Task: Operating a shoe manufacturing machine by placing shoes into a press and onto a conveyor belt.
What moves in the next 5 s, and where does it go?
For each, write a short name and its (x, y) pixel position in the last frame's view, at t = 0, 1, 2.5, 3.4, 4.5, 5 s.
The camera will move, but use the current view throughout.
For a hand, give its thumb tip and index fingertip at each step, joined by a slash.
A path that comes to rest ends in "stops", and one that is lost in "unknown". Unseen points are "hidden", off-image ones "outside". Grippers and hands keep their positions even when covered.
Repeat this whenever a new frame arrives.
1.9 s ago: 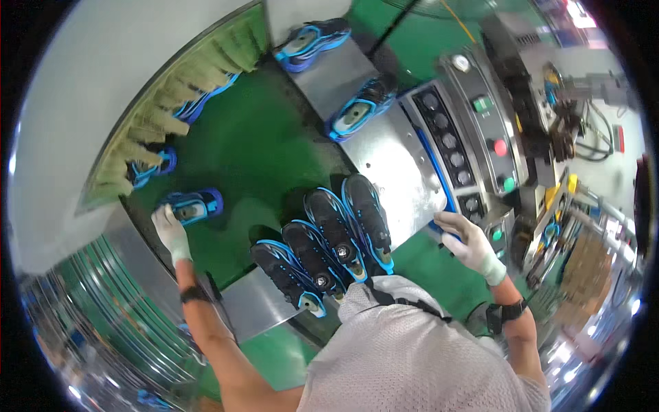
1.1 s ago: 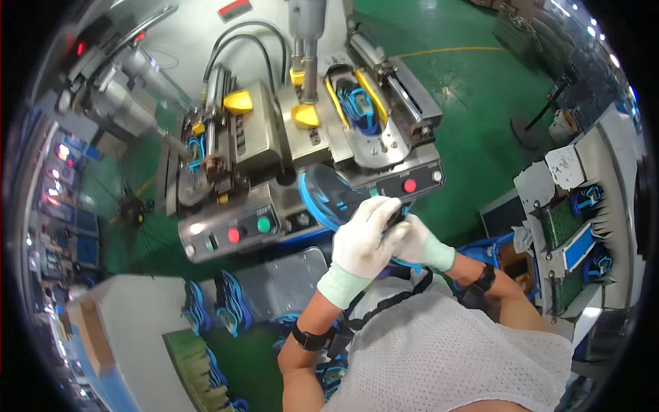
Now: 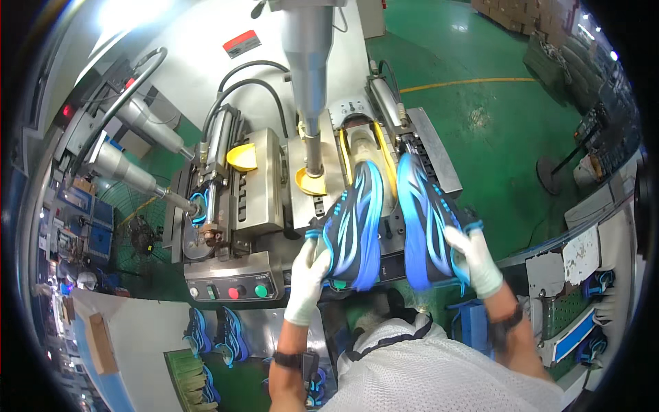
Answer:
black and blue sneaker: (432, 225) (372, 163) stops
black and blue sneaker: (350, 227) (287, 339) (294, 338) (569, 319) (576, 311) (576, 311)
black and blue sneaker: (288, 375) (288, 375) (433, 354) (567, 362) (571, 365) (571, 365)
left hand: (330, 253)/(324, 237) (316, 345)/(296, 352) (296, 341)/(276, 334) (556, 328)/(571, 300) (406, 393)/(417, 386) (362, 395)/(367, 387)
right hand: (448, 233)/(445, 219) (338, 258)/(331, 233) (435, 368)/(446, 353) (574, 356)/(582, 356) (451, 390)/(445, 379) (394, 397)/(386, 383)

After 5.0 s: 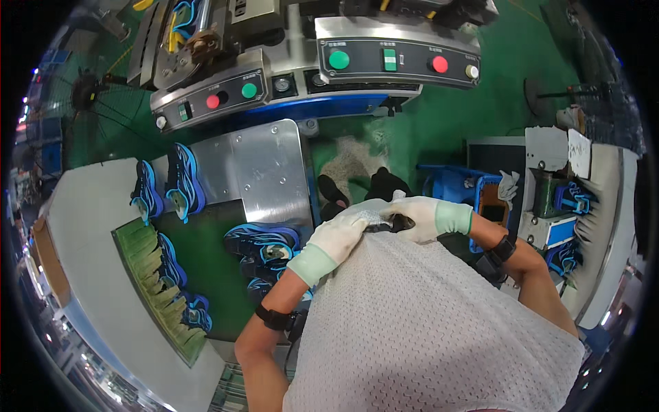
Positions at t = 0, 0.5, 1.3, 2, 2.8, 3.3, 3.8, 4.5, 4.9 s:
left hand: (359, 235)/(364, 224) (356, 213)/(359, 207) (346, 224)/(349, 202) (359, 292)/(349, 287) unknown
right hand: (402, 238)/(387, 219) (390, 205)/(386, 192) (414, 202)/(394, 176) (445, 187)/(443, 173) (461, 190)/(463, 184) (399, 219)/(396, 201) (391, 200)/(392, 186) (288, 251)/(270, 226) (287, 223)/(267, 197)

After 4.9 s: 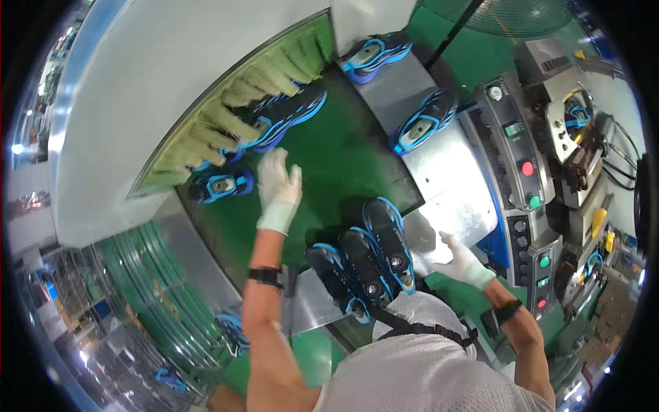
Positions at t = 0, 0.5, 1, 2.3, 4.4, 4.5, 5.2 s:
black and blue sneaker: (592, 265) (592, 265) (592, 265) (589, 265) (458, 207) stops
black and blue sneaker: (287, 116) (285, 131) (408, 220) (562, 324) hidden hidden (599, 263)
black and blue sneaker: hidden hidden hidden hidden (290, 117) (291, 121) (458, 241)
left hand: (299, 169)/(286, 151) (282, 139)/(271, 123) (388, 244)/(382, 204) (589, 261)/(589, 247) (297, 109)/(277, 96) (298, 118)/(275, 104) (448, 264)/(473, 242)
right hand: (433, 269)/(442, 233) (463, 310)/(474, 299) (479, 270)/(465, 251) (554, 338)/(555, 330) (480, 346)/(484, 342) (481, 340)/(484, 337) (466, 276)/(483, 239)

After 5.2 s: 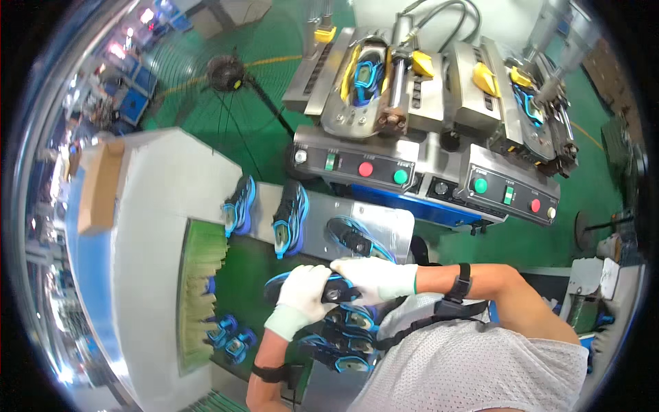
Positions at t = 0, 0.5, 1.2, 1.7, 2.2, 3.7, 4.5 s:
black and blue sneaker: (359, 240) (359, 240) (359, 240) (359, 240) (359, 240) (352, 244) (574, 333)
black and blue sneaker: (366, 79) (366, 79) (354, 71) (329, 272) (344, 279) (337, 269) (551, 299)
black and blue sneaker: (314, 287) (481, 163) (478, 131) (354, 72) (357, 72) hidden hidden
left hand: (333, 302)/(330, 278) (352, 75)/(337, 62) (346, 75)/(323, 64) (329, 277)/(309, 285) (356, 283)/(337, 291) (355, 280)/(337, 284) (511, 303)/(514, 288)
right hand: (353, 299)/(335, 269) (485, 207)/(477, 199) (491, 174)/(478, 162) (357, 75)/(358, 74) (357, 80)/(361, 84) (364, 256)/(374, 237) (541, 340)/(538, 337)

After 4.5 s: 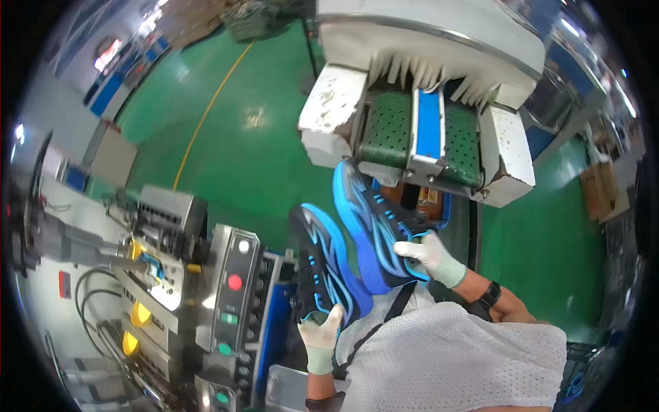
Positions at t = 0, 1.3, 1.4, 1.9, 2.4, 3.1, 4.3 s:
black and blue sneaker: (381, 227) hidden hidden hidden hidden (468, 95) (468, 95)
black and blue sneaker: (327, 268) hidden hidden hidden hidden (396, 80) (396, 80)
black and blue sneaker: (153, 267) (153, 267) (153, 267) (153, 267) (153, 267) (153, 267) (273, 381)
black and blue sneaker: outside outside outside outside outside (240, 286) (177, 249)
left hand: (334, 311)/(319, 301) outside outside outside outside (175, 305)/(164, 303) (300, 400)/(289, 399)
right hand: (396, 248)/(394, 245) (331, 280)/(321, 273) (329, 267)/(320, 260) (306, 340)/(297, 333) outside (274, 293)/(261, 276) (180, 253)/(182, 239)

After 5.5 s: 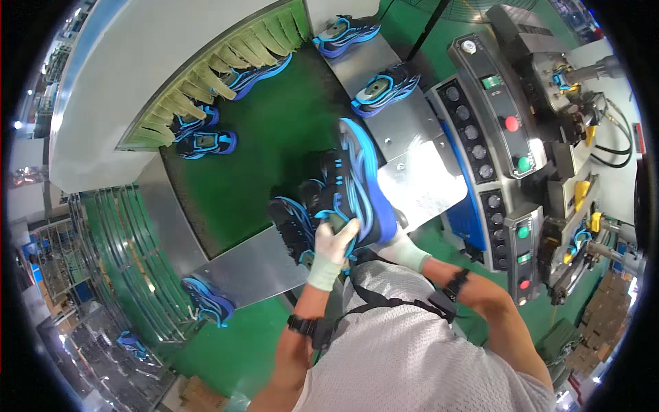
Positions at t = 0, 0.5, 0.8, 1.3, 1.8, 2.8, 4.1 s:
black and blue sneaker: (355, 185) (311, 197) (464, 238) (489, 399) outside hidden (528, 397)
black and blue sneaker: (350, 196) (378, 202) (466, 270) outside outside hidden hidden
black and blue sneaker: (257, 74) (257, 74) (257, 74) hidden hidden (253, 82) (420, 163)
left hand: (353, 225)/(346, 222) (293, 227)/(286, 223) (405, 246)/(393, 234) (475, 366)/(482, 358) (467, 398)/(483, 398) (239, 98)/(232, 84) (438, 129)/(446, 134)
right hand: (364, 239)/(369, 208) (387, 219)/(389, 211) (451, 292)/(450, 286) (429, 409)/(426, 407) outside (443, 310)/(442, 308) (480, 191)/(455, 180)

